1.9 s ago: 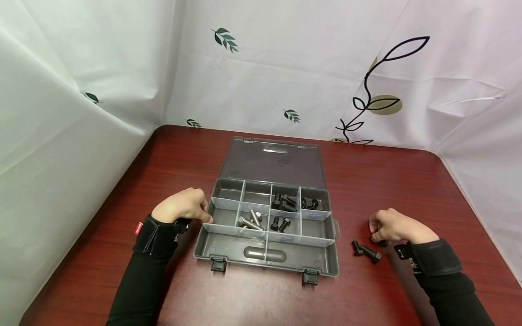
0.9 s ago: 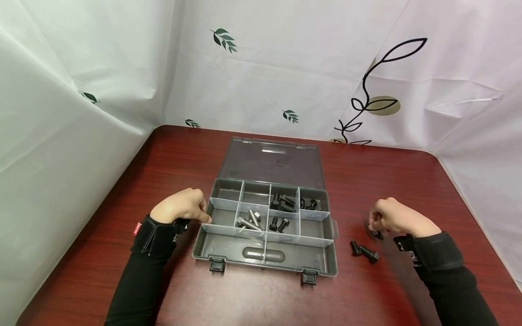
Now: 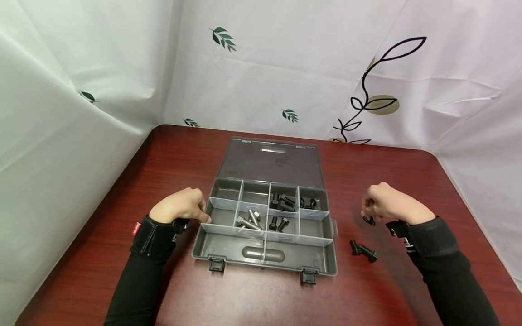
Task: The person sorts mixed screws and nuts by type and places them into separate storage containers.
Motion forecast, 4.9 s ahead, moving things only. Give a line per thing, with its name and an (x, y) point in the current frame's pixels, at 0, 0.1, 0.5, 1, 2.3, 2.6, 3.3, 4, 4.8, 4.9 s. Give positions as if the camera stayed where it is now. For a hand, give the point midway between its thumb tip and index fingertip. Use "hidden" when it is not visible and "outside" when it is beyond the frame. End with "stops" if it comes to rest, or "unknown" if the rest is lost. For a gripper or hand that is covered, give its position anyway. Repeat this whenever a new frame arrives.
small black nut: (369, 220) (367, 218) (359, 213) (340, 205) (318, 199) (318, 199) hidden hidden hidden hidden
right hand: (368, 216) (366, 214) (358, 208) (338, 201) (314, 196) (311, 194) (312, 189) (332, 193) (354, 200) (355, 202)

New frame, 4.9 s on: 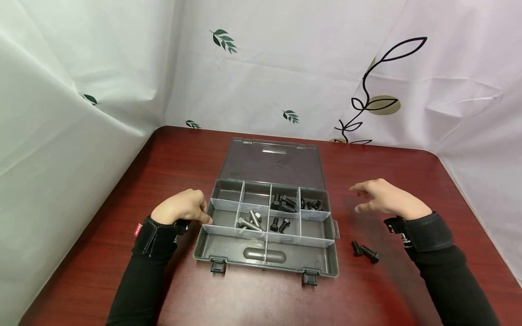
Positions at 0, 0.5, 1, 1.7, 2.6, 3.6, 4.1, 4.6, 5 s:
long black hex bolt: (370, 254) (370, 254) (370, 254) (370, 254) (371, 255) (374, 251) (378, 240) (379, 224) (373, 212)
right hand: (356, 203) (366, 208) (369, 222) (369, 241) (370, 254) (376, 252) (379, 239) (382, 224) (377, 211)

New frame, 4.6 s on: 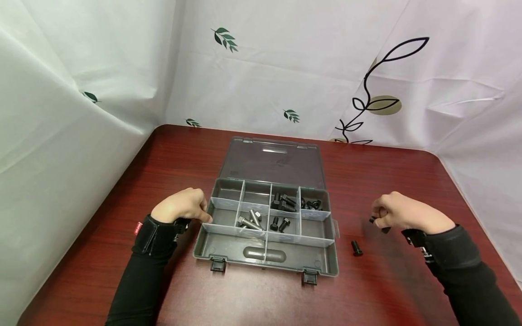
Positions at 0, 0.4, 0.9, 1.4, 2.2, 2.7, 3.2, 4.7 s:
long black hex bolt: (379, 225) (373, 212) (359, 201) (341, 198) (316, 194) (307, 193) (296, 192) (286, 197)
right hand: (382, 224) (377, 211) (362, 201) (344, 197) (320, 193) (311, 191) (298, 190) (324, 181)

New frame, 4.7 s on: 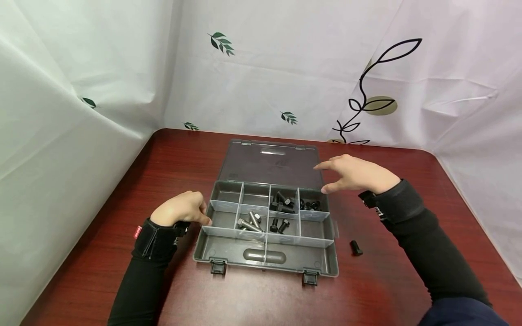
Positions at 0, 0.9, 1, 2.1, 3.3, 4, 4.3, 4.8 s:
short black hex bolt: (356, 248) (356, 248) (356, 248) (356, 248) (357, 248) (361, 245) (366, 239) (365, 226)
right hand: (321, 181) (353, 191) (355, 192) (361, 223) (360, 255) (366, 249) (371, 243) (370, 231)

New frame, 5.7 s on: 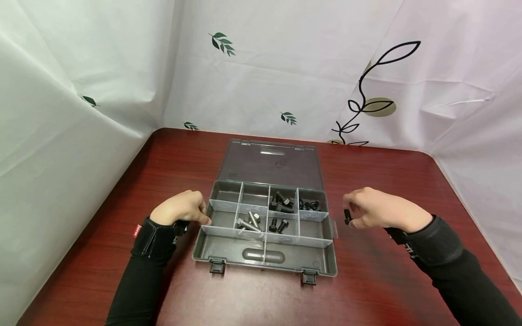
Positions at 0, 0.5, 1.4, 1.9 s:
short black hex bolt: (347, 216) (328, 212) (299, 210) (288, 213)
right hand: (356, 220) (335, 215) (304, 213) (291, 215)

